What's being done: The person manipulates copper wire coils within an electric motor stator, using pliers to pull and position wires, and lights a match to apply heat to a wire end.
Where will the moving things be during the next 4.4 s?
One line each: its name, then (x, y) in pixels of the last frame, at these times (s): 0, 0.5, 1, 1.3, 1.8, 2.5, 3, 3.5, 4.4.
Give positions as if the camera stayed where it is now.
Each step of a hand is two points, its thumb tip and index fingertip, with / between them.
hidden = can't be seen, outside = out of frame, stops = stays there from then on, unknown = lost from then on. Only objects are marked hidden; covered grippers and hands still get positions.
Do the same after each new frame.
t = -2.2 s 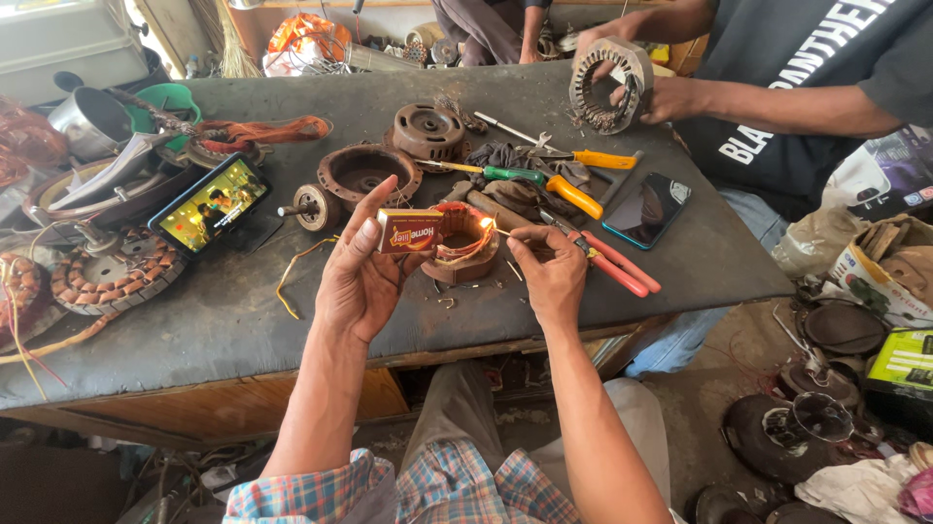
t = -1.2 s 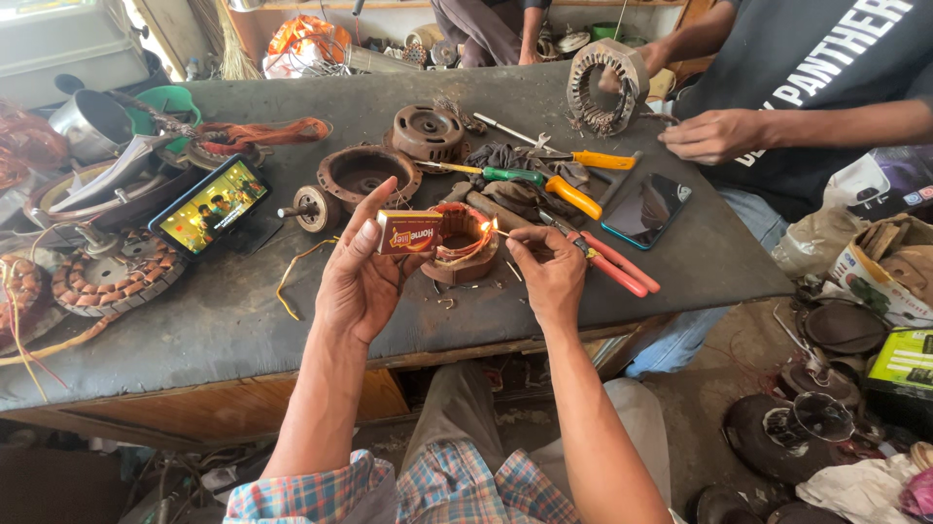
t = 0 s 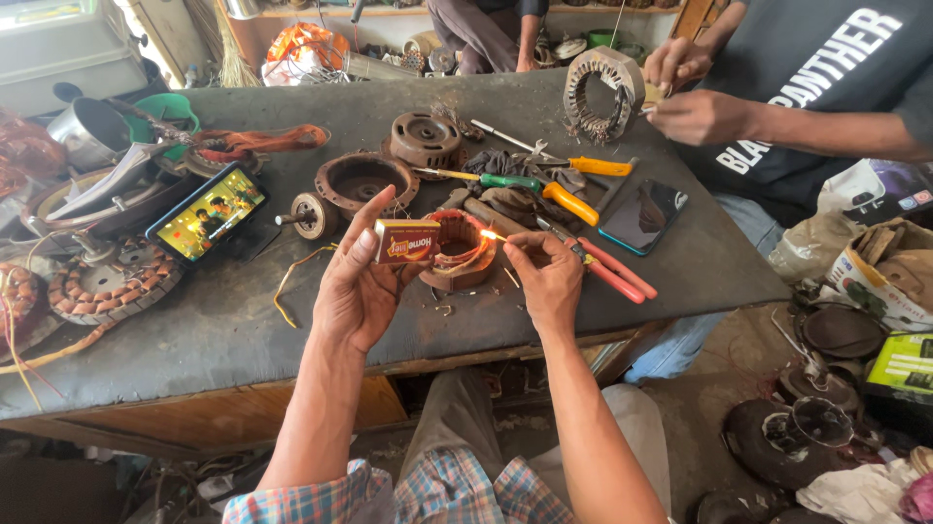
right hand: (508, 245)/(512, 241) (508, 243)/(512, 239) (509, 242)/(513, 238) (509, 243)/(513, 238) (510, 240)/(513, 236) (510, 238)/(514, 234) (509, 234)/(522, 228) (511, 232)/(527, 225) (508, 234)/(520, 230)

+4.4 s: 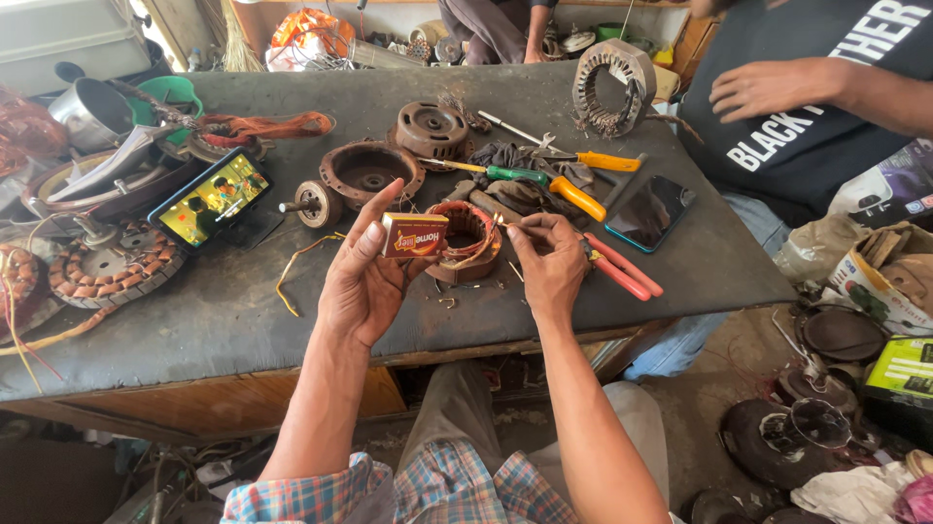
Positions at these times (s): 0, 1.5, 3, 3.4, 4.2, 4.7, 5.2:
red and yellow matchbox: (415, 236) (416, 236) (416, 245) (419, 272) (422, 316) (380, 269) (367, 266)
wooden matchstick: (504, 224) (499, 233) (515, 260) (515, 260) hidden hidden hidden
left hand: (373, 227)/(397, 182) (374, 227)/(398, 183) (373, 237)/(399, 193) (380, 266)/(407, 214) (382, 313)/(420, 248) (376, 287)/(331, 213) (478, 285)/(437, 207)
right hand: (513, 229)/(525, 225) (504, 238)/(518, 227) (591, 237)/(583, 249) (592, 241)/(593, 233) (530, 251)/(530, 243) (533, 244)/(538, 231) (492, 229)/(466, 206)

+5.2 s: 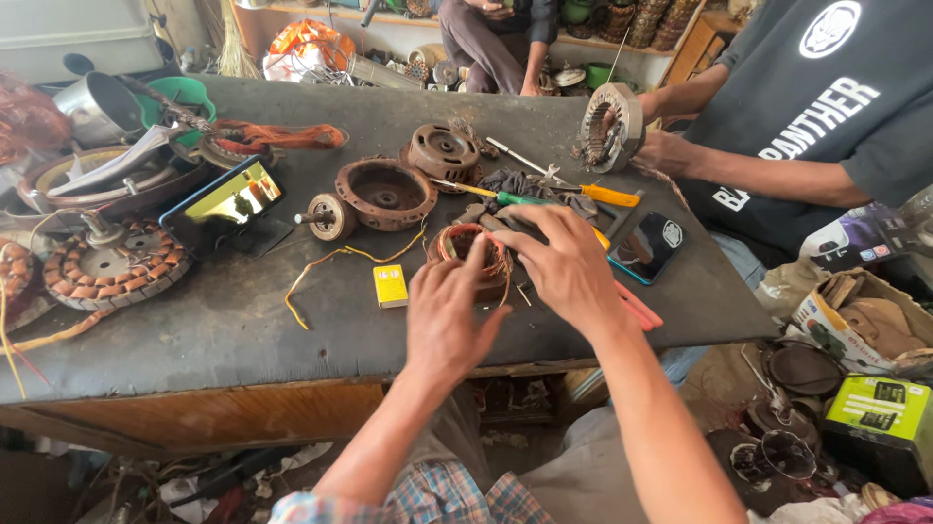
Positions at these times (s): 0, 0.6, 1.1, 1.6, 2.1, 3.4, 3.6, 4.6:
left hand: (504, 308)/(474, 231) (504, 276)/(485, 223) (507, 297)/(509, 275) (493, 339)/(511, 302) (492, 337)/(511, 298) (500, 334)/(510, 302) (499, 332)/(510, 302) (494, 329)/(502, 298)
right hand: (522, 255)/(501, 232) (590, 204)/(599, 201) (624, 281)/(626, 272) (510, 258)/(510, 243) (602, 202)/(606, 186) (584, 211)/(580, 208) (579, 213)/(565, 202) (568, 230)/(560, 217)

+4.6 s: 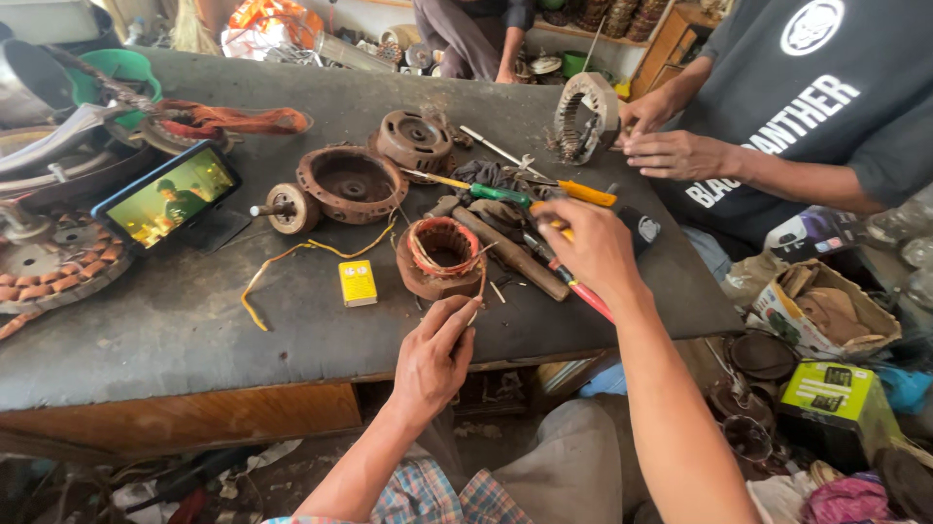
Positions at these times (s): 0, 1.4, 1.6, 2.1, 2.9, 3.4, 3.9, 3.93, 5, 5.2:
red-handled pliers: (570, 279) (577, 279) (576, 275) (574, 274) (574, 275) (613, 283) (494, 348) (493, 342) (522, 329) (506, 331)
left hand: (469, 330)/(478, 298) (443, 188)/(452, 151) (456, 182)/(439, 129) (463, 223)/(421, 135) (483, 244)/(506, 180) (474, 226)/(501, 190) (486, 229)/(505, 202) stops
right hand: (548, 228)/(541, 214) (582, 304)/(592, 287) (575, 301)/(588, 286) (574, 301)/(588, 285) (574, 303)/(586, 278) (633, 316)/(617, 316) (510, 422)/(493, 396) (508, 416)/(493, 392) (523, 388)/(531, 344) (510, 395)/(496, 371)

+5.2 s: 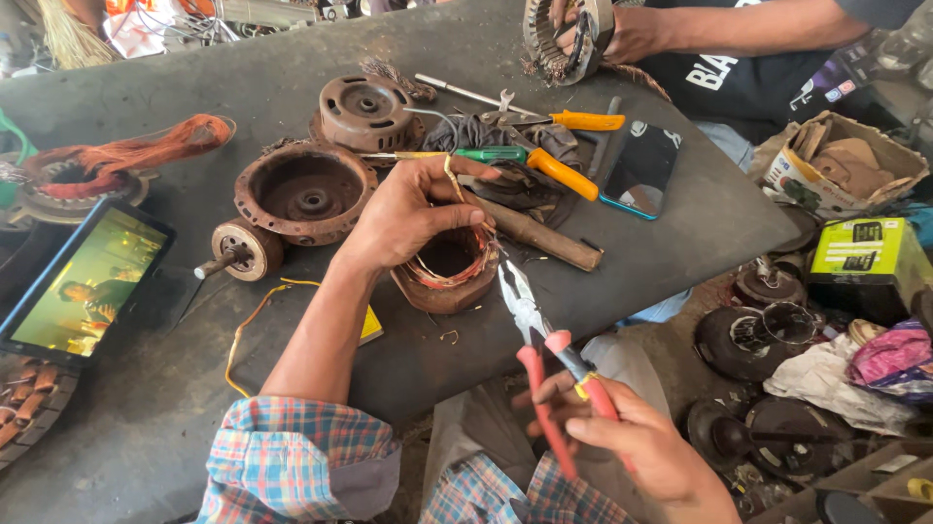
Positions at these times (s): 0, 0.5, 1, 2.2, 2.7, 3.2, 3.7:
red-handled pliers: (547, 354) (550, 351) (555, 345) (558, 334) (549, 343) (544, 351) (551, 340)
right hand: (571, 426)/(543, 392) (604, 423)/(575, 402) (569, 406)/(557, 365) (570, 412)/(564, 393) (601, 427)/(566, 397) (583, 439)/(547, 400) (618, 417)/(583, 399)

